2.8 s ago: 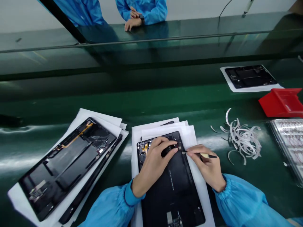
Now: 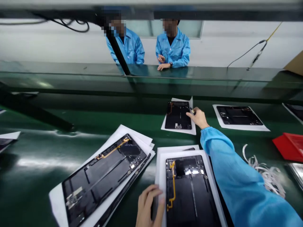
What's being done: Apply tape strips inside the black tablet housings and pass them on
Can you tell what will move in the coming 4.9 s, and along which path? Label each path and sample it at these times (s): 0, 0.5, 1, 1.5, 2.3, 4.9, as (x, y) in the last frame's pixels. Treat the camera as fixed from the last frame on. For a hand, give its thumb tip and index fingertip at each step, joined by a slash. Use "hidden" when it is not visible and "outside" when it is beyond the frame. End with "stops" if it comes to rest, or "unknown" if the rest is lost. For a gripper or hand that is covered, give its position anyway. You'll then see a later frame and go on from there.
black tablet housing on white sheet: (179, 115) (141, 131) stops
black tweezers with cream tape: (193, 111) (227, 176) (224, 179) (225, 181) (224, 177) outside
left hand: (161, 197)/(162, 192) (198, 174)/(200, 169) (196, 173)/(197, 175) (195, 172)/(198, 174) (195, 172)/(198, 172) outside
right hand: (187, 112)/(192, 112) (217, 175)/(216, 177) (212, 175)/(211, 178) (211, 177)/(211, 178) (210, 174)/(209, 175) outside

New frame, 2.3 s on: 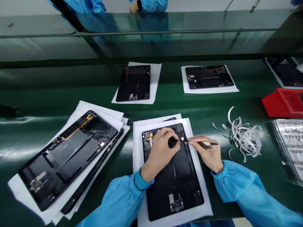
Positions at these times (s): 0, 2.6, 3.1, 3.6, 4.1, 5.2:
black tweezers with cream tape: (204, 143) outside (203, 157) (224, 162) (180, 149) (176, 146)
white tape backing strip: hidden (179, 199) (188, 160) hidden hidden hidden
left hand: (177, 141)/(178, 141) (178, 222)/(191, 216) unknown
right hand: (190, 142)/(189, 143) outside/(185, 205) (212, 156)/(201, 154) (216, 154)/(208, 139) (166, 154)/(167, 156) (170, 148)/(168, 150)

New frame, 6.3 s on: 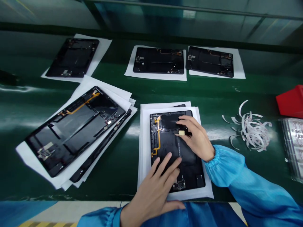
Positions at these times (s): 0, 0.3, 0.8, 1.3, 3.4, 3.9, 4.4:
black tablet housing on white sheet: (176, 151) (176, 151) (173, 141) (168, 127) hidden (103, 39) (103, 39)
black tablet housing on white sheet: (159, 61) (159, 61) (150, 56) (142, 40) (177, 127) hidden hidden
black tablet housing on white sheet: (210, 62) (210, 62) (210, 62) (210, 62) (187, 23) (170, 167) (173, 163)
black tweezers with cream tape: (183, 133) (214, 142) (209, 138) (204, 134) hidden hidden hidden
left hand: (185, 206)/(179, 170) (184, 165)/(177, 146) (129, 52)/(125, 50) (114, 21)/(118, 28) (156, 51)/(153, 45) unknown
right hand: (180, 130)/(176, 124) (201, 141)/(203, 140) unknown

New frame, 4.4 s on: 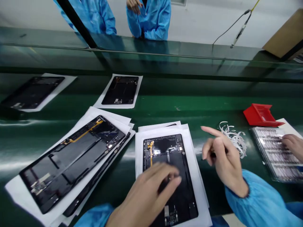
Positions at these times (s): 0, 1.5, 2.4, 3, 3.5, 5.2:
left hand: (176, 175)/(178, 167) (176, 151)/(177, 153) (175, 152)/(176, 154) stops
right hand: (215, 137)/(202, 130) (189, 150)/(190, 151) (187, 150)/(188, 151) (187, 153)/(185, 154) (190, 152)/(190, 152) unknown

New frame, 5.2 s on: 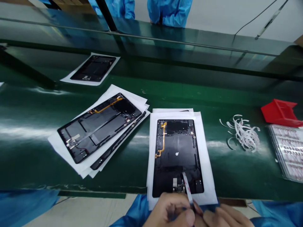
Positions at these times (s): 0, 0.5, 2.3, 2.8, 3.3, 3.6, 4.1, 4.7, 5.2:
black tweezers with cream tape: hidden (190, 165) (262, 140) (197, 143) (192, 138) (190, 138) (185, 139) stops

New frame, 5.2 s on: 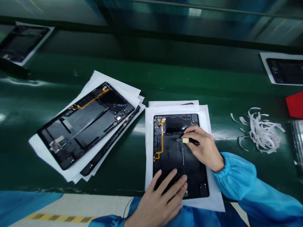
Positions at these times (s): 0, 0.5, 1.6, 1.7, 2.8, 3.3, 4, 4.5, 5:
black tablet housing on white sheet: (180, 156) (180, 156) (180, 156) (180, 156) (180, 156) (179, 59) (170, 55) stops
black tweezers with cream tape: (187, 141) (202, 133) (189, 134) (188, 134) (218, 158) (198, 58) (223, 134) (221, 136) (225, 134)
left hand: (185, 205)/(187, 186) (191, 204)/(182, 158) (184, 182)/(186, 165) (184, 183)/(186, 165) (147, 144)/(141, 135) (147, 143)/(147, 138) (182, 140)/(185, 127) (194, 129)/(194, 131) (192, 132)/(192, 135)
right hand: (190, 140)/(181, 141) (192, 130)/(190, 130) (183, 134)/(181, 135) (183, 134)/(181, 136) (207, 153)/(215, 156) (190, 59)/(197, 56) (224, 126)/(207, 131) (208, 133)/(207, 135) (210, 131)/(211, 133)

